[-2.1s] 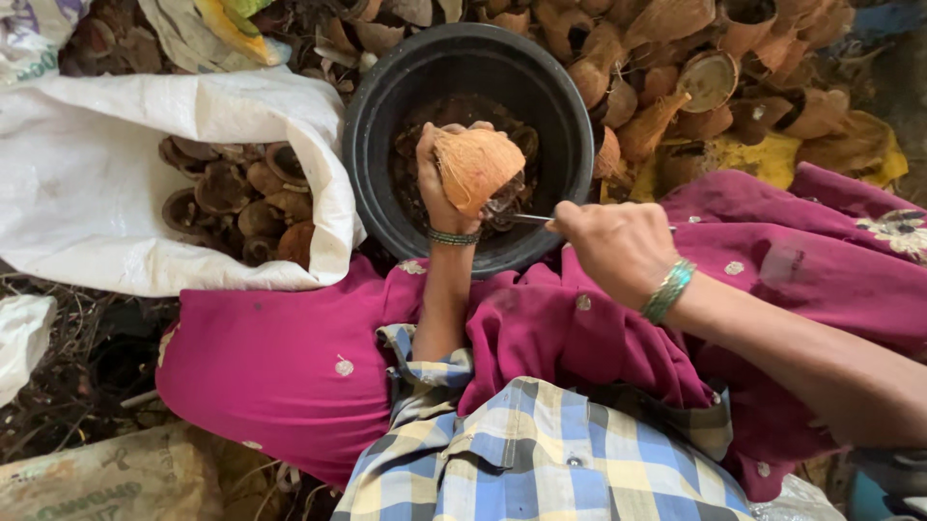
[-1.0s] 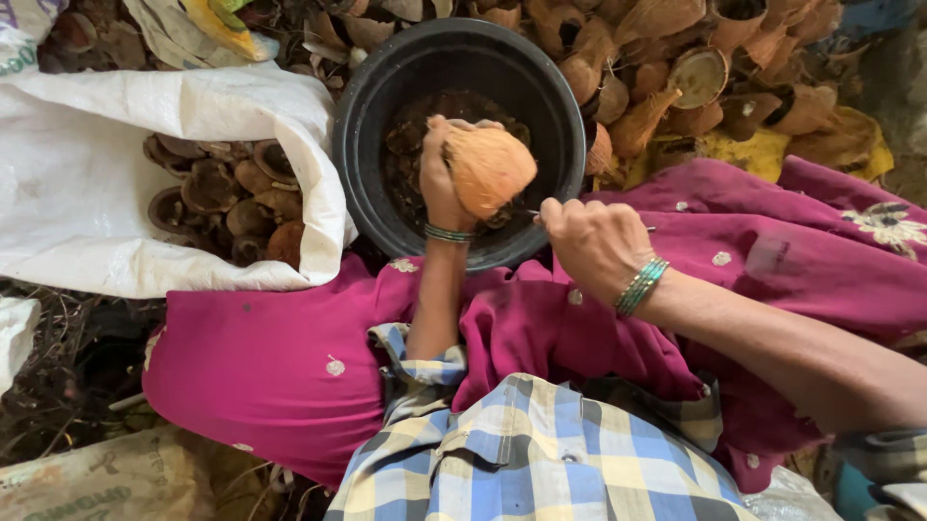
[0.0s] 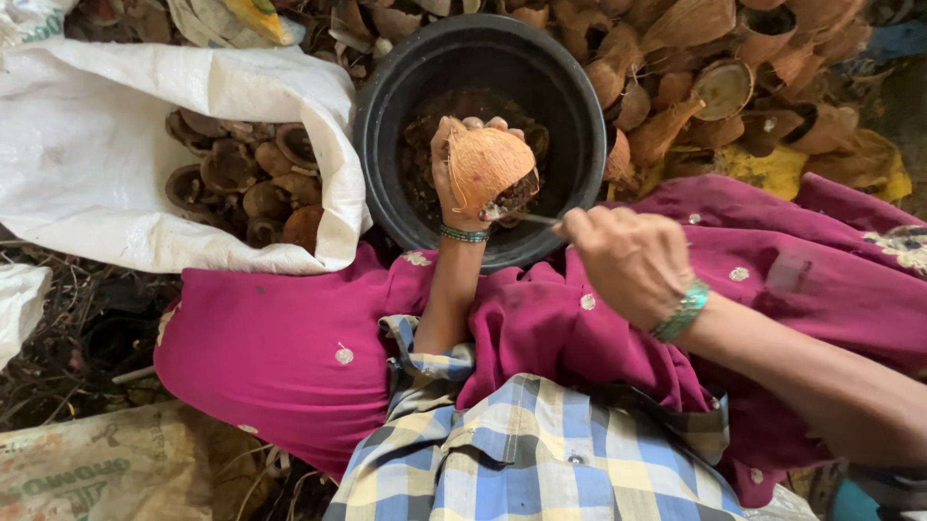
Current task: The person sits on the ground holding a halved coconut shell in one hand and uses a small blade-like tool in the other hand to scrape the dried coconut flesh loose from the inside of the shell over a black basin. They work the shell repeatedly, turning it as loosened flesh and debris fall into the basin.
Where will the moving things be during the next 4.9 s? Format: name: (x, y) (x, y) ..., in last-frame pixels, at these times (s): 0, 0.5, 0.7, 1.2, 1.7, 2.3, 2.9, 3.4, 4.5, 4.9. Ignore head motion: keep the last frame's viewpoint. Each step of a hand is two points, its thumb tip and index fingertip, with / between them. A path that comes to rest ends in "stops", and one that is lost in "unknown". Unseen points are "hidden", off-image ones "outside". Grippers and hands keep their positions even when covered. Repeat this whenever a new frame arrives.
brown fibrous coconut shell: (490, 171) (500, 182) (507, 190) (521, 203) (515, 176) (507, 187) (507, 186) (510, 189) (509, 168) (495, 165)
thin metal scraping tool: (547, 220) (549, 231) (555, 235) (564, 240) (549, 225) (554, 232) (554, 230) (556, 237) (566, 204) (570, 192)
left hand: (444, 122)/(477, 132) (456, 124)/(489, 142) (466, 126)/(500, 147) (488, 139)/(520, 162) (470, 124)/(503, 133) (469, 124)/(501, 146) (470, 122)/(502, 145) (473, 127)/(506, 148) (459, 124)/(490, 128) (474, 119)/(484, 120)
right hand: (566, 231)/(584, 233) (563, 236)/(594, 245) (566, 243)/(598, 250) (565, 246)/(581, 246) (564, 223)/(581, 230) (570, 238)/(604, 245) (571, 241)/(602, 243) (571, 244)/(602, 250) (572, 211)/(582, 218) (598, 204)/(607, 207)

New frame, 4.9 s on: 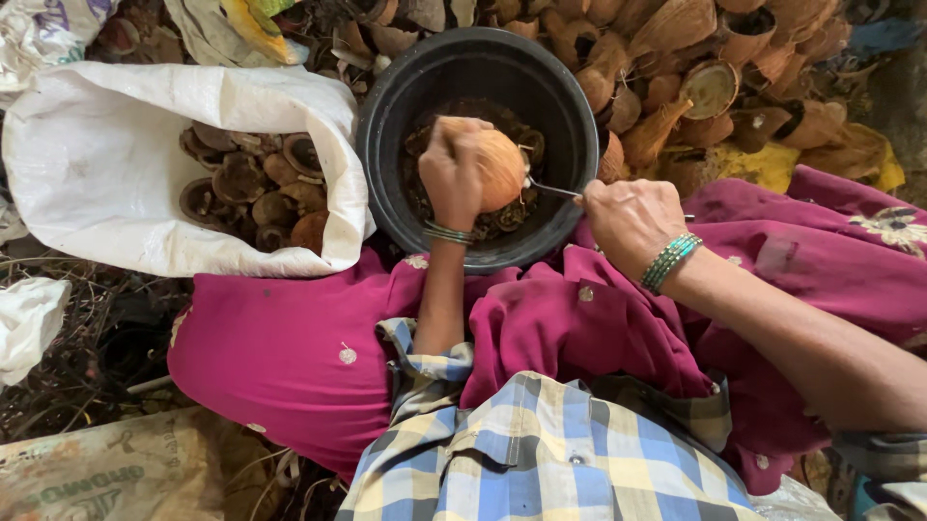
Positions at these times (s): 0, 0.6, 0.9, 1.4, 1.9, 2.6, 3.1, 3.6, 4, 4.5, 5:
brown fibrous coconut shell: (492, 169) (467, 162) (485, 187) (492, 192) (501, 206) (489, 181) (493, 194) (496, 200) (493, 185) (485, 178) (480, 180)
thin metal scraping tool: (566, 192) (577, 186) (554, 219) (546, 230) (553, 240) (558, 207) (549, 230) (551, 236) (546, 230) (536, 227) (539, 218)
left hand: (471, 126)/(480, 127) (408, 131)/(429, 128) (425, 129)/(454, 153) (442, 130)/(464, 157) (459, 139)/(478, 168) (440, 132)/(462, 152) (446, 128)/(465, 158) (446, 139)/(467, 164) (440, 136)/(462, 155) (429, 129)/(452, 148) (428, 130)/(447, 151)
right hand: (594, 203)/(603, 206) (621, 193)/(621, 198) (570, 223)/(617, 234) (560, 236)/(602, 242) (559, 248)/(592, 249) (568, 215)/(594, 223) (567, 235)/(603, 241) (560, 246)/(589, 247) (554, 236)/(581, 242) (553, 231)/(578, 239) (554, 224)/(586, 231)

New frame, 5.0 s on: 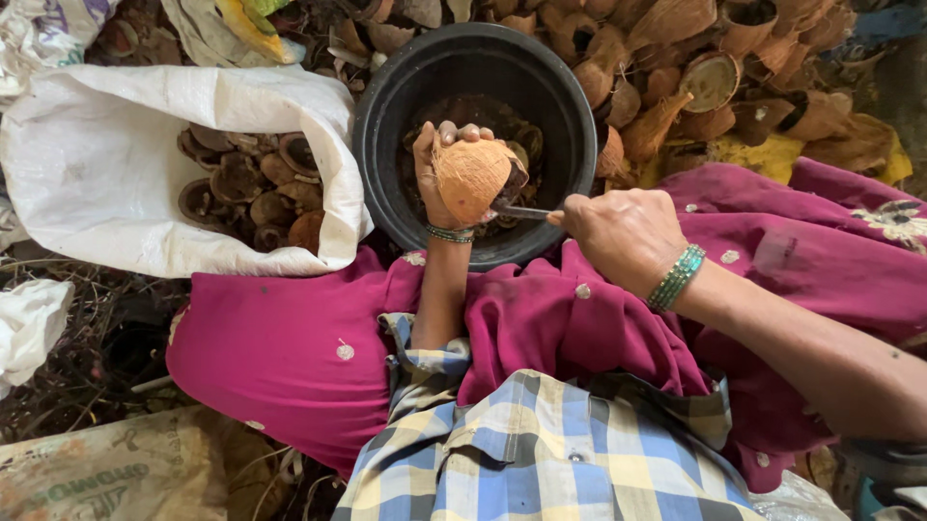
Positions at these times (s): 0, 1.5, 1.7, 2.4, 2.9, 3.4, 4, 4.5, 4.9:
brown fibrous coconut shell: (478, 177) (477, 177) (482, 184) (503, 202) (509, 189) (472, 183) (478, 184) (486, 183) (500, 203)
thin metal scraping tool: (537, 214) (546, 198) (541, 220) (549, 235) (543, 225) (536, 214) (530, 228) (538, 218) (548, 238)
left hand: (426, 127)/(444, 149) (425, 124)/(447, 147) (433, 123)/(455, 151) (462, 131)/(485, 160) (461, 124)/(484, 133) (421, 125)/(443, 150) (436, 125)/(453, 152) (440, 123)/(458, 150) (466, 131)/(483, 164)
right hand: (552, 220)/(585, 227) (559, 205)/(593, 214) (557, 226)/(587, 229) (566, 234)/(581, 238) (554, 234)/(569, 228) (551, 221)/(584, 225) (547, 234)/(583, 237) (556, 222)/(586, 225) (567, 240)/(596, 245)

